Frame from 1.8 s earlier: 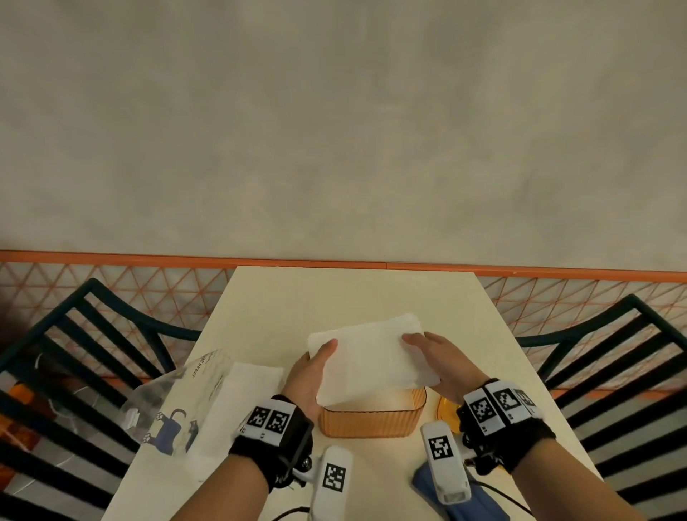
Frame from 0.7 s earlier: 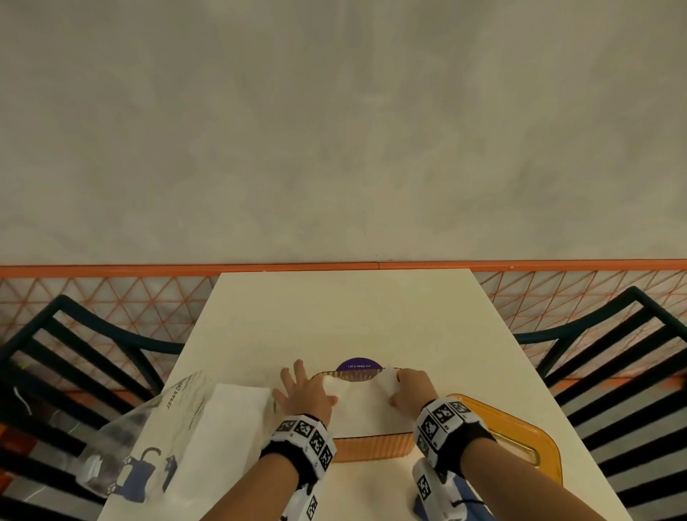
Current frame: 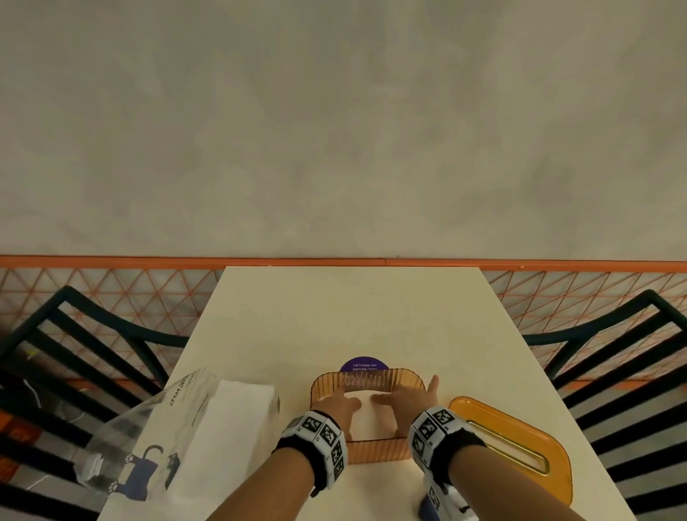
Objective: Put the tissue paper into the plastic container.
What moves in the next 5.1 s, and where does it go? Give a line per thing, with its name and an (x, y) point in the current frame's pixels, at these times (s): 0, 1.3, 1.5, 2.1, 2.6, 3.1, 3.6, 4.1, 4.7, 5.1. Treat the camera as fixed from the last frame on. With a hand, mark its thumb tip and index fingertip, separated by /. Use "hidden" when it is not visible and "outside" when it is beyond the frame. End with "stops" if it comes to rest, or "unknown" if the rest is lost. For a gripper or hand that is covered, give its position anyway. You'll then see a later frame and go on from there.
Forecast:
white tissue bunch: (367, 416) (365, 433) (365, 433) (365, 433) (365, 433) (365, 433) hidden hidden hidden hidden
white tissue bunch: (228, 437) (233, 427) (235, 429) (345, 390) (348, 375) (361, 388) (371, 404) (370, 416) (364, 416) (362, 427)
left hand: (352, 434)/(355, 408) (232, 430)/(232, 411) (227, 419)/(228, 400) (315, 411)/(324, 394) (273, 372)/(314, 383) (309, 368)/(305, 366) (328, 388)/(319, 383) (339, 415)/(342, 381) (328, 422)/(327, 409) (252, 393)/(250, 381)
right hand: (398, 419)/(373, 393) (419, 404)/(422, 377) (412, 400)/(424, 375) (343, 355)/(341, 368) (381, 347)/(363, 335) (403, 371)/(398, 364) (418, 380)/(416, 382) (404, 399)/(381, 368) (396, 417)/(374, 391) (414, 395)/(400, 376)

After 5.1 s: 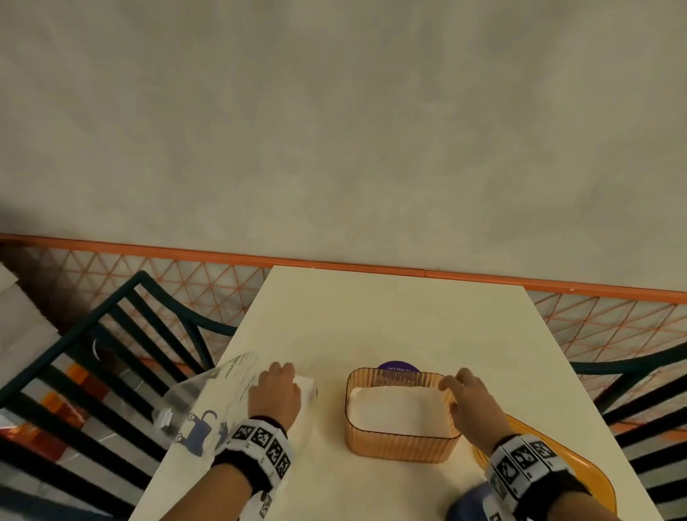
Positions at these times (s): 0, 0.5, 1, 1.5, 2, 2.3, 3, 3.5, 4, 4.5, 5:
white tissue bunch: (288, 417) (274, 417) (279, 417) (378, 363) (381, 362) (397, 388) (402, 402) (404, 405) (403, 409) (400, 419) (400, 419)
left hand: (296, 377)/(295, 366) (292, 413)/(280, 403) (272, 400)/(270, 381) (349, 357)/(357, 339) (325, 341)/(349, 349) (368, 357)/(368, 355) (363, 382)/(354, 384) (374, 424)/(387, 388) (376, 418)/(390, 390) (293, 403)/(275, 387) (287, 423)/(278, 410)
right hand: (449, 400)/(436, 380) (454, 418)/(454, 384) (454, 415)/(455, 383) (403, 319)/(377, 345) (416, 349)/(406, 334) (427, 358)/(419, 358) (441, 390)/(443, 387) (439, 414)/(410, 385) (437, 418)/(405, 389) (452, 411)/(444, 368) (453, 416)/(449, 365)

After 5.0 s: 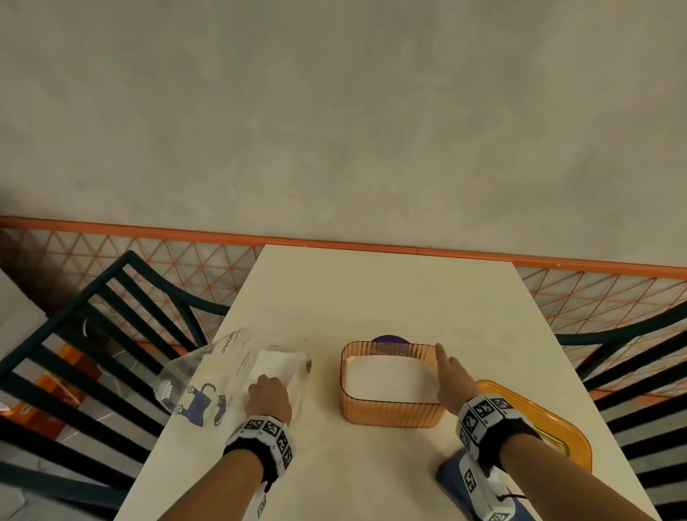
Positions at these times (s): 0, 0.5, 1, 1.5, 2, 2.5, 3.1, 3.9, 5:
white tissue bunch: (272, 381) (268, 353) (379, 351) (386, 341) (401, 349) (391, 374) (395, 382) stops
white tissue bunch: hidden hidden (270, 388) (270, 388) (270, 388) (270, 388) (270, 388) (270, 388) (269, 364)
left hand: (283, 396)/(274, 384) (255, 359)/(253, 351) (352, 355)/(362, 340) (323, 321)/(351, 327) (357, 334)/(356, 346) (358, 365)/(350, 347) (373, 398)/(391, 368) (297, 402)/(277, 382) (261, 367)/(257, 358)
right hand: (443, 385)/(440, 337) (437, 376)/(441, 334) (381, 326)/(376, 342) (415, 318)/(405, 310) (434, 343)/(451, 315) (422, 367)/(426, 318) (431, 386)/(400, 361) (443, 381)/(442, 340) (440, 382)/(438, 341)

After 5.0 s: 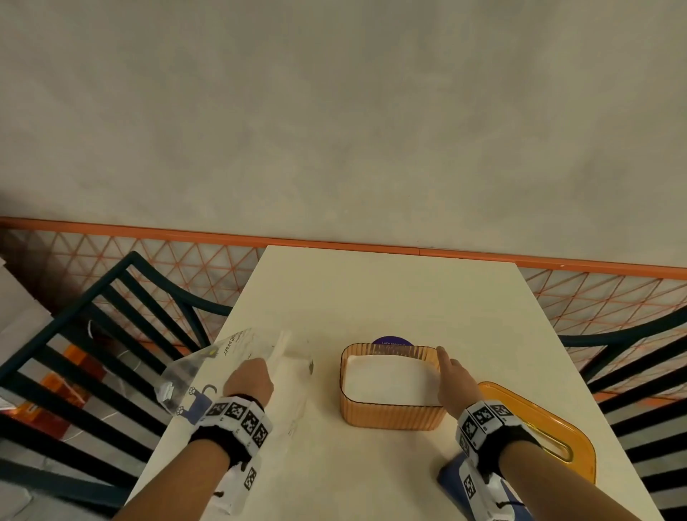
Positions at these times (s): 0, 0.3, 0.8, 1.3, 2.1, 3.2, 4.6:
white tissue bunch: (270, 365) (292, 304) (393, 338) (395, 354) (397, 371) (394, 374) (400, 381)
left hand: (263, 368)/(259, 359) (277, 309)/(274, 310) (389, 361)/(382, 334) (362, 320)/(367, 328) (363, 358)/(352, 342) (353, 380)/(370, 357) (286, 394)/(283, 381)
right hand: (442, 384)/(440, 342) (429, 351)/(437, 318) (414, 332)/(418, 308) (434, 330)/(428, 333) (425, 368)/(429, 369) (434, 388)/(402, 356) (433, 380)/(441, 354)

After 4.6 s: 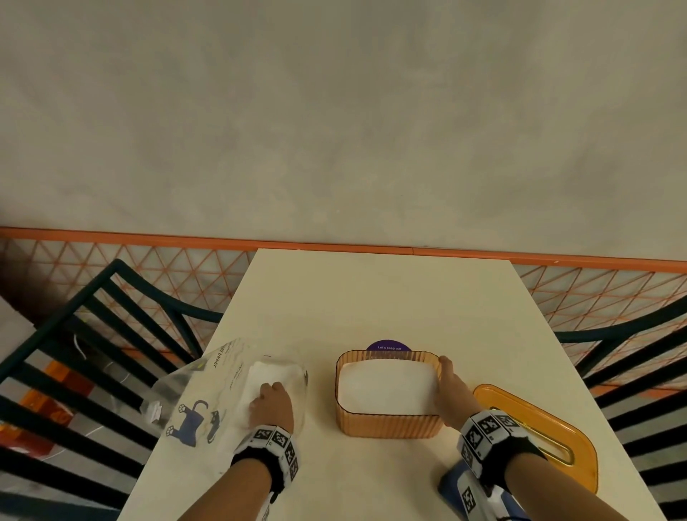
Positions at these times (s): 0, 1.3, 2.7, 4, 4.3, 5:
white tissue bunch: (270, 394) (333, 322) (408, 333) (393, 361) (395, 379) (393, 383)
left hand: (279, 405)/(276, 391) (304, 286)/(309, 278) (350, 317)/(363, 346) (361, 345)/(353, 338) (357, 365)/(360, 335) (345, 369)/(363, 360)
right hand: (431, 386)/(439, 358) (379, 309)/(378, 281) (439, 336)/(426, 317) (425, 355)/(431, 359) (428, 374)/(434, 364) (431, 376)/(426, 346)

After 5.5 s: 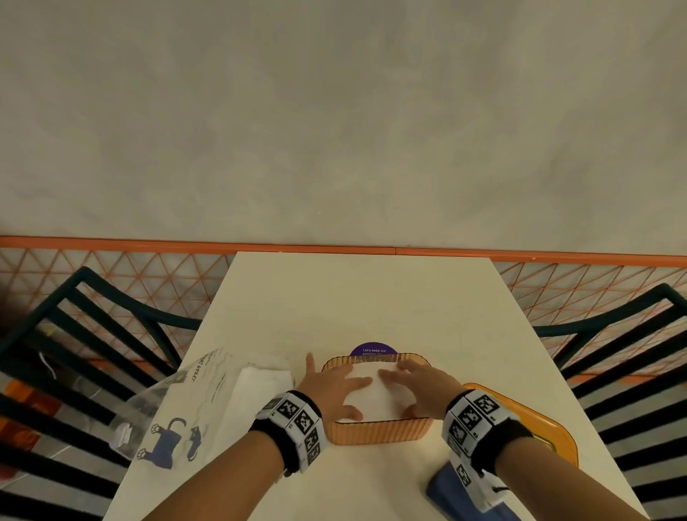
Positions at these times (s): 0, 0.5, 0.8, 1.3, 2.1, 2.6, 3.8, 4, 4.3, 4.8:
white tissue bunch: (253, 403) (253, 403) (253, 403) (251, 415) (240, 402) (361, 371) (383, 382) (386, 392) (391, 389) (382, 384)
left hand: (358, 409)/(368, 375) (341, 407)/(363, 374) (256, 371)/(262, 366) (271, 421)/(262, 413) (222, 382)/(221, 365) (344, 341)/(349, 332) (339, 362)/(328, 343) (344, 369)/(339, 338) (363, 382)/(368, 354) (366, 397)/(372, 379)
right hand: (405, 411)/(380, 367) (412, 405)/(381, 369) (426, 370)/(419, 342) (422, 378)/(428, 360) (421, 377)/(426, 361) (392, 303)/(393, 308) (419, 364)/(420, 335) (427, 368)/(429, 337) (424, 379)/(426, 336) (420, 376)/(411, 330)

